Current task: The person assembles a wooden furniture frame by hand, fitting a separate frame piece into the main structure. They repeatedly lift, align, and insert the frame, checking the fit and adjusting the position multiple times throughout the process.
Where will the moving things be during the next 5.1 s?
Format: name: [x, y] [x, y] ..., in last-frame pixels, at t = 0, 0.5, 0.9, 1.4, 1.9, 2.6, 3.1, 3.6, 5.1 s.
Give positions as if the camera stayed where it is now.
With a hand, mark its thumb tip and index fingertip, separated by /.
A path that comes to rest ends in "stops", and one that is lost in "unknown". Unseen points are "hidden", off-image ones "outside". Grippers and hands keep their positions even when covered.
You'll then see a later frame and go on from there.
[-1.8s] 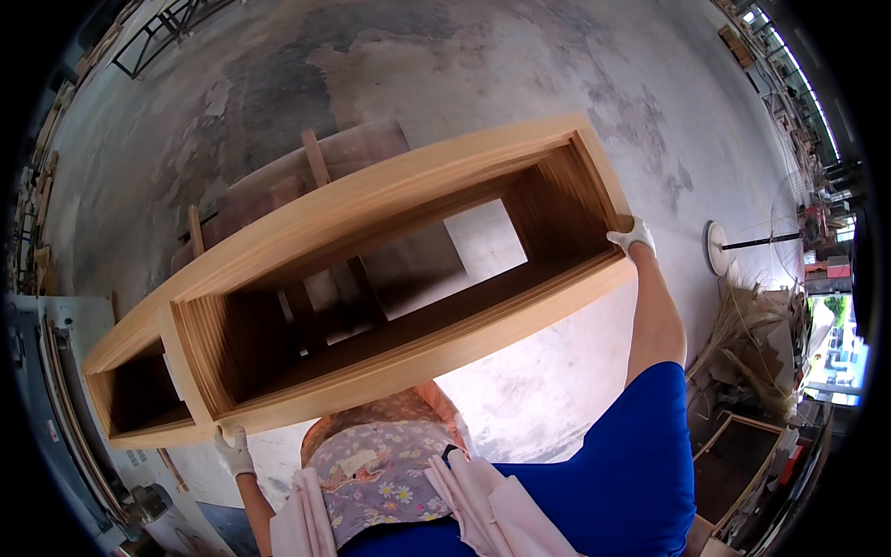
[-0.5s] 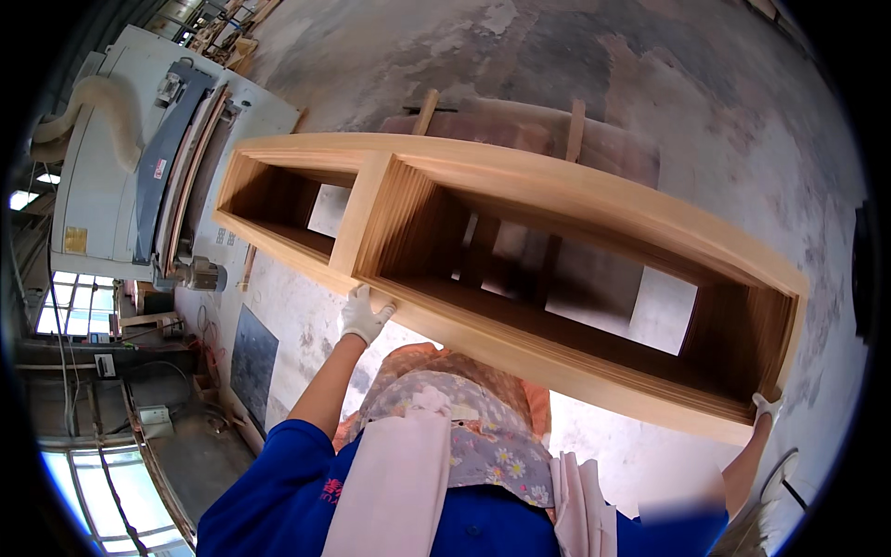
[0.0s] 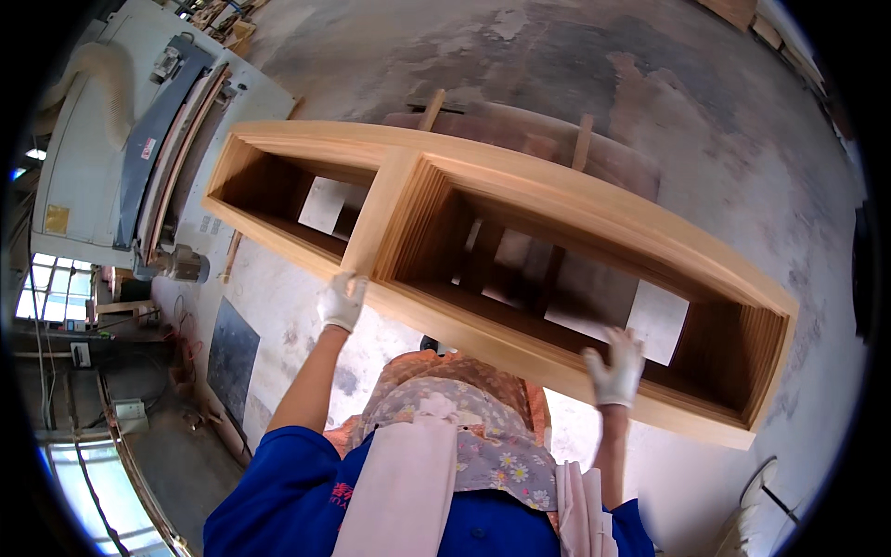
long wooden frame with crossbar: [452, 234] [434, 233] [426, 228] [425, 229] [426, 231] [416, 234] [414, 234] [420, 232] [424, 227]
left hand: [366, 282]/[355, 274] [355, 249]/[347, 263] [353, 250]/[346, 266] [354, 251]/[347, 267] [351, 253]/[341, 267] [342, 260]/[335, 270] [342, 259]/[337, 268] [347, 258]/[338, 270] [364, 254]/[362, 268]
right hand: [589, 354]/[609, 331] [516, 321]/[522, 340] [523, 325]/[526, 342] [522, 326]/[525, 343] [518, 325]/[524, 337] [421, 196]/[439, 194] [420, 196]/[436, 201] [426, 297]/[446, 288] [464, 299]/[474, 310]

